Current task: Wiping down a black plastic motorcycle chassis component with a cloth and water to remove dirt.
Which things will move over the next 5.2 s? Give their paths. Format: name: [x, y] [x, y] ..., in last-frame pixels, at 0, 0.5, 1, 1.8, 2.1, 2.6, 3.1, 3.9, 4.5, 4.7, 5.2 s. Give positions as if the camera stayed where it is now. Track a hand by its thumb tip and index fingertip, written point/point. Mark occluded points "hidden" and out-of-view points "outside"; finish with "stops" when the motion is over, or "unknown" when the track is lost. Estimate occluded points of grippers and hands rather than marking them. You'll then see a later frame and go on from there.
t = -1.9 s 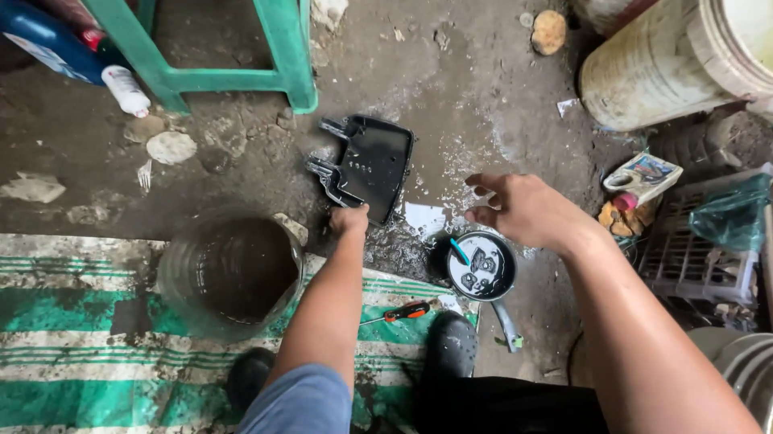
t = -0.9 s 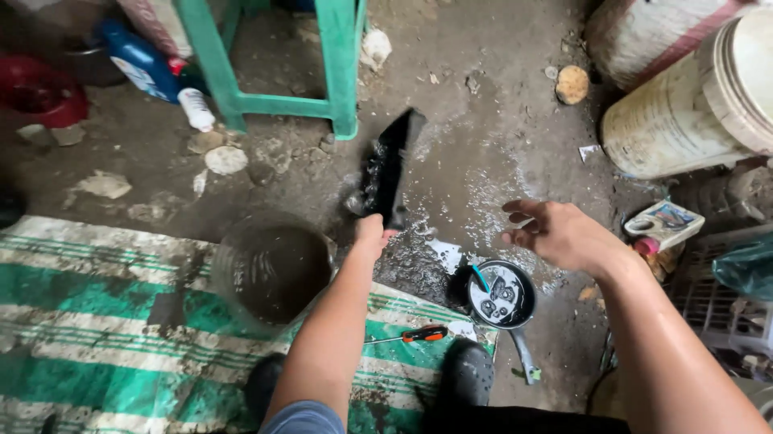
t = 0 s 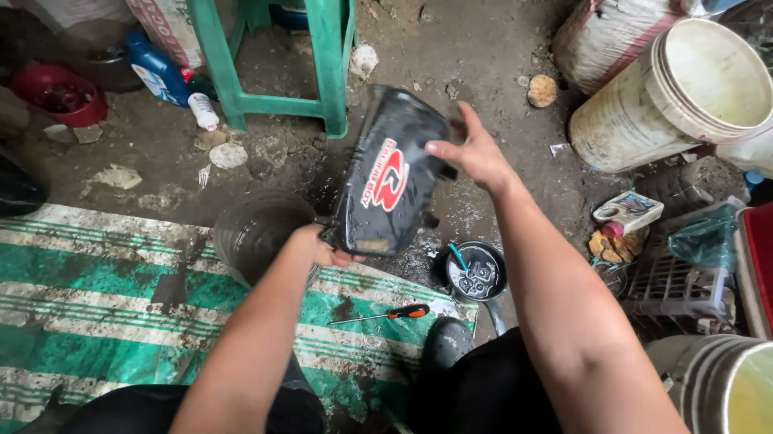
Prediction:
black plastic motorcycle cover with red sticker: [389, 171] [402, 140] [370, 179] [394, 168] [394, 158] [408, 172] [384, 175] [385, 184] [391, 172] [396, 158] [400, 168]
dark cloth: [479, 272] [479, 272] [481, 267] [445, 145] [378, 135] [404, 113] [375, 132] [372, 162] [359, 165] [427, 122] [402, 132]
left hand: [363, 232]/[372, 246] [331, 142]/[357, 141] [323, 155]/[332, 166] [378, 142]/[384, 150] [359, 124]/[386, 133] [391, 143]/[398, 177] [371, 140]/[380, 148] [352, 151]/[370, 178] [350, 147]/[368, 180] [324, 147]/[345, 168] [357, 151]/[365, 184]
right hand: [418, 148]/[458, 106] [470, 125]/[449, 139] [478, 279]/[483, 260] [465, 155]/[460, 140] [378, 172]/[376, 145] [427, 124]/[420, 111] [381, 141]/[379, 135] [399, 155]/[385, 155] [380, 165]/[368, 163] [448, 134]/[441, 120] [413, 133]/[404, 129]

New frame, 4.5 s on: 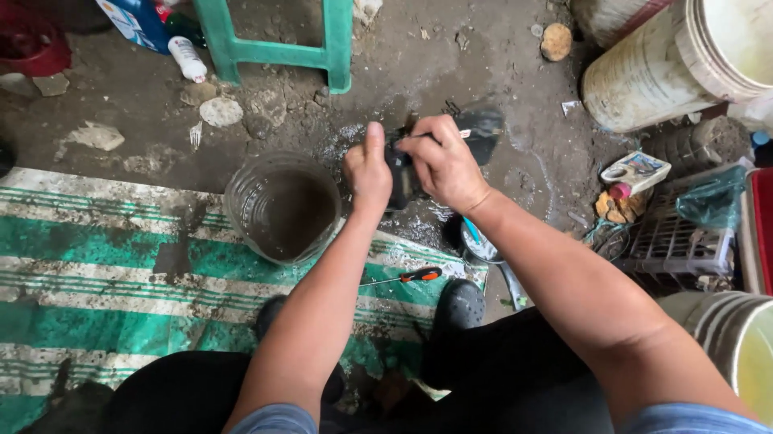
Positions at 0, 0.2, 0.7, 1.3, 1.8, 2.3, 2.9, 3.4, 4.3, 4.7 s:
black plastic motorcycle cover with red sticker: [423, 154] [430, 138] [434, 150] [435, 167] [435, 193] [435, 190] [412, 152] [395, 166] [407, 171] [404, 168]
dark cloth: [402, 154] [479, 101] [451, 115] [458, 130] [467, 173] [469, 176] [456, 135] [438, 134] [448, 141] [437, 135]
left hand: [376, 125]/[392, 160] [346, 123]/[368, 148] [384, 130]/[390, 166] [389, 134]/[383, 165] [407, 145]/[390, 178] [414, 152]/[393, 175] [443, 119]/[400, 95] [394, 119]/[412, 100] [441, 142]/[436, 126] [415, 100]/[420, 96]
right hand: [413, 147]/[399, 145] [486, 109]/[481, 94] [449, 109]/[440, 104] [438, 128]/[432, 101] [442, 174]/[436, 167] [444, 154]/[443, 149] [464, 117]/[465, 95] [482, 134]/[481, 99] [455, 106]/[455, 114] [428, 133]/[437, 137]

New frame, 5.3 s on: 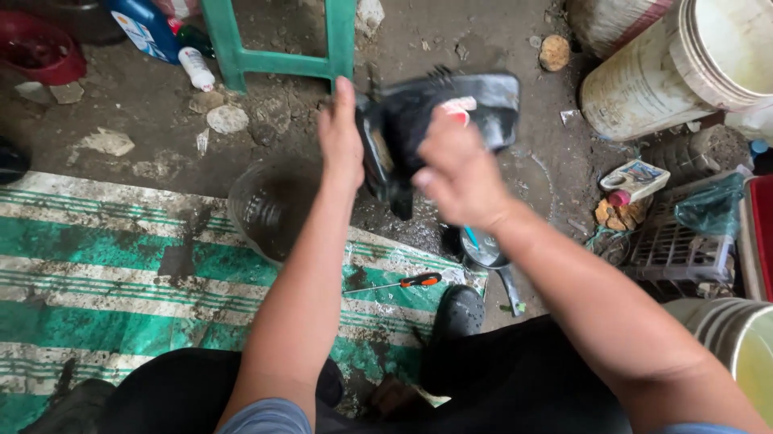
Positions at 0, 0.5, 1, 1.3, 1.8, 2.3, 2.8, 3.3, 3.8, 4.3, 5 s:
black plastic motorcycle cover with red sticker: [432, 123] [456, 127] [436, 180] [434, 183] [435, 193] [437, 194] [436, 194] [442, 210] [449, 226] [453, 217] [433, 174]
dark cloth: [417, 135] [436, 98] [453, 172] [445, 176] [459, 192] [464, 195] [462, 195] [467, 214] [463, 229] [470, 214] [464, 157]
left hand: [340, 81]/[361, 96] [355, 104]/[391, 113] [402, 118]/[422, 135] [417, 123]/[421, 147] [426, 127]/[409, 162] [429, 128]/[417, 163] [402, 127]/[417, 160] [423, 142]/[409, 182] [441, 159]/[420, 193] [441, 137]/[420, 178] [427, 103]/[412, 155]
right hand: [419, 178]/[417, 148] [425, 142]/[420, 123] [439, 144]/[435, 136] [458, 158]/[449, 147] [448, 154]/[449, 152] [450, 162]/[455, 156] [454, 169]/[448, 175] [436, 173]/[451, 190] [445, 196]/[446, 195] [450, 155]/[447, 164] [458, 118]/[459, 127]

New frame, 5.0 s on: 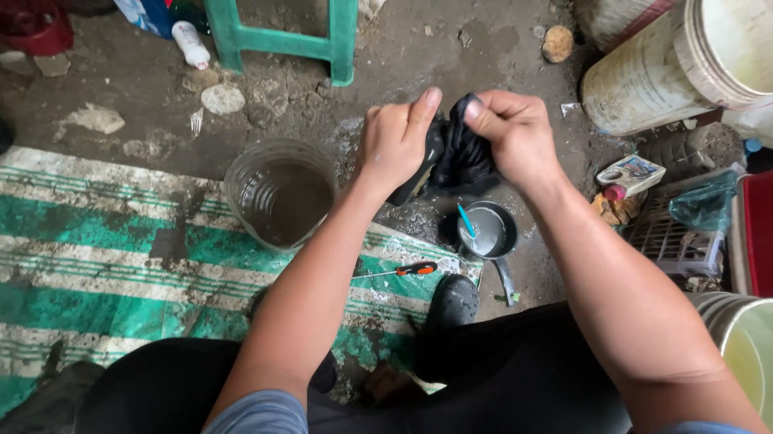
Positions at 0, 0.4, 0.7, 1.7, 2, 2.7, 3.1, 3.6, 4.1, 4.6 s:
black plastic motorcycle cover with red sticker: [435, 163] [444, 126] [472, 101] [454, 103] [465, 101] [437, 103] [437, 107] [438, 118] [437, 154] [423, 116]
dark cloth: [466, 147] [471, 121] [421, 116] [486, 90] [511, 89] [461, 96] [464, 114] [490, 103] [473, 243] [477, 233]
left hand: [431, 89]/[413, 144] [378, 75]/[396, 97] [391, 83]/[394, 110] [424, 139]/[387, 157] [432, 146]/[395, 164] [435, 149]/[404, 167] [432, 148]/[400, 166] [399, 134]/[381, 148] [368, 143]/[363, 153] [356, 103]/[366, 114]
right hand: [462, 106]/[462, 115] [496, 100]/[493, 92] [410, 162]/[407, 122] [495, 123]/[481, 69] [527, 89]/[538, 38] [452, 125]/[442, 98] [462, 109]/[457, 88] [522, 86]/[519, 70] [465, 254]/[465, 249] [485, 238]/[492, 238]

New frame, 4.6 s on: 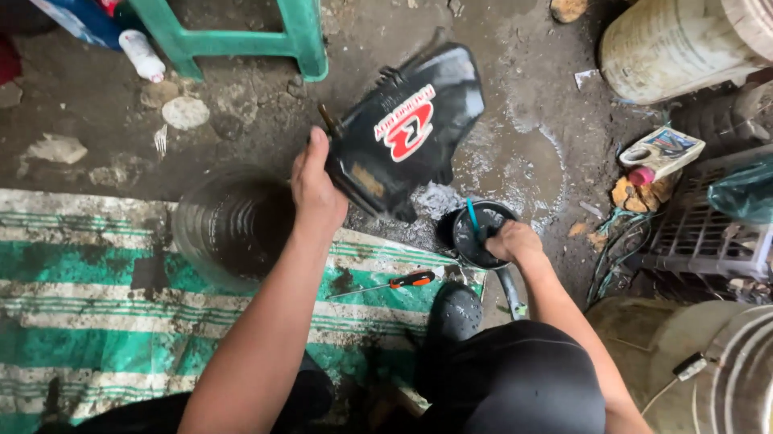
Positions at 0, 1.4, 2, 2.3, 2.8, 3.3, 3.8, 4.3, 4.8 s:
black plastic motorcycle cover with red sticker: [405, 130] [393, 136] [409, 91] [402, 120] [376, 125] [359, 123] [388, 123] [379, 102] [371, 117]
dark cloth: [490, 229] [409, 129] [478, 114] [494, 107] [425, 164] [437, 173] [438, 180] [443, 149] [379, 190]
left hand: [323, 124]/[337, 134] [355, 109]/[388, 116] [304, 114]/[337, 113] [351, 99]/[369, 107] [340, 114]/[389, 108] [293, 100]/[337, 108] [325, 81]/[346, 90] [305, 103]/[344, 96] [326, 104]/[360, 110]
right hand: [499, 236]/[508, 232] [404, 135]/[412, 100] [471, 130]/[475, 109] [488, 115]/[496, 115] [418, 160]/[406, 146] [437, 179]/[432, 176] [426, 165]/[438, 163] [468, 146]/[444, 133] [372, 197]/[370, 191]

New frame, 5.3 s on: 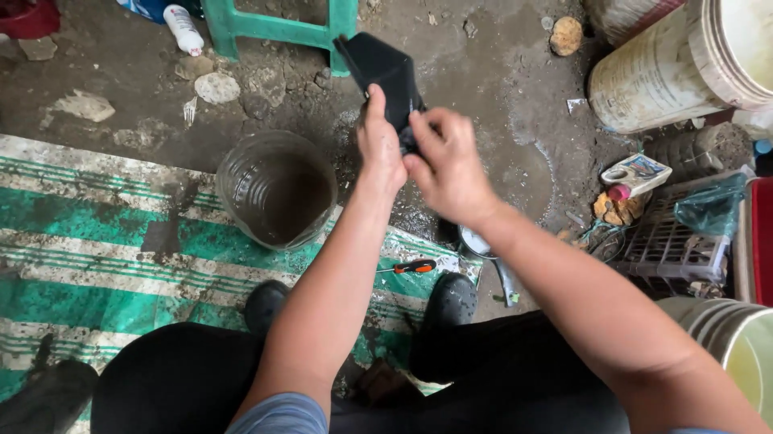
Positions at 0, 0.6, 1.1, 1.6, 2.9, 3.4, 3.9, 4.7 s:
black plastic motorcycle cover with red sticker: [386, 82] [392, 71] [376, 74] [382, 54] [412, 75] [413, 87] [400, 71] [406, 122]
dark cloth: [411, 139] [418, 114] [438, 134] [431, 135] [413, 91] [429, 108] [469, 209] [532, 188]
left hand: [378, 77]/[395, 90] [384, 78]/[390, 75] [355, 70]/[369, 65] [365, 65]/[370, 56] [355, 88]/[389, 87] [351, 92]/[380, 86] [327, 80]/[342, 82] [334, 106]/[363, 107]
right hand: [407, 155]/[409, 114] [407, 146]/[404, 127] [436, 133]/[426, 125] [418, 126]/[425, 125] [418, 87]/[418, 79] [435, 115]/[421, 77] [470, 190]/[460, 190] [512, 198]/[516, 178]

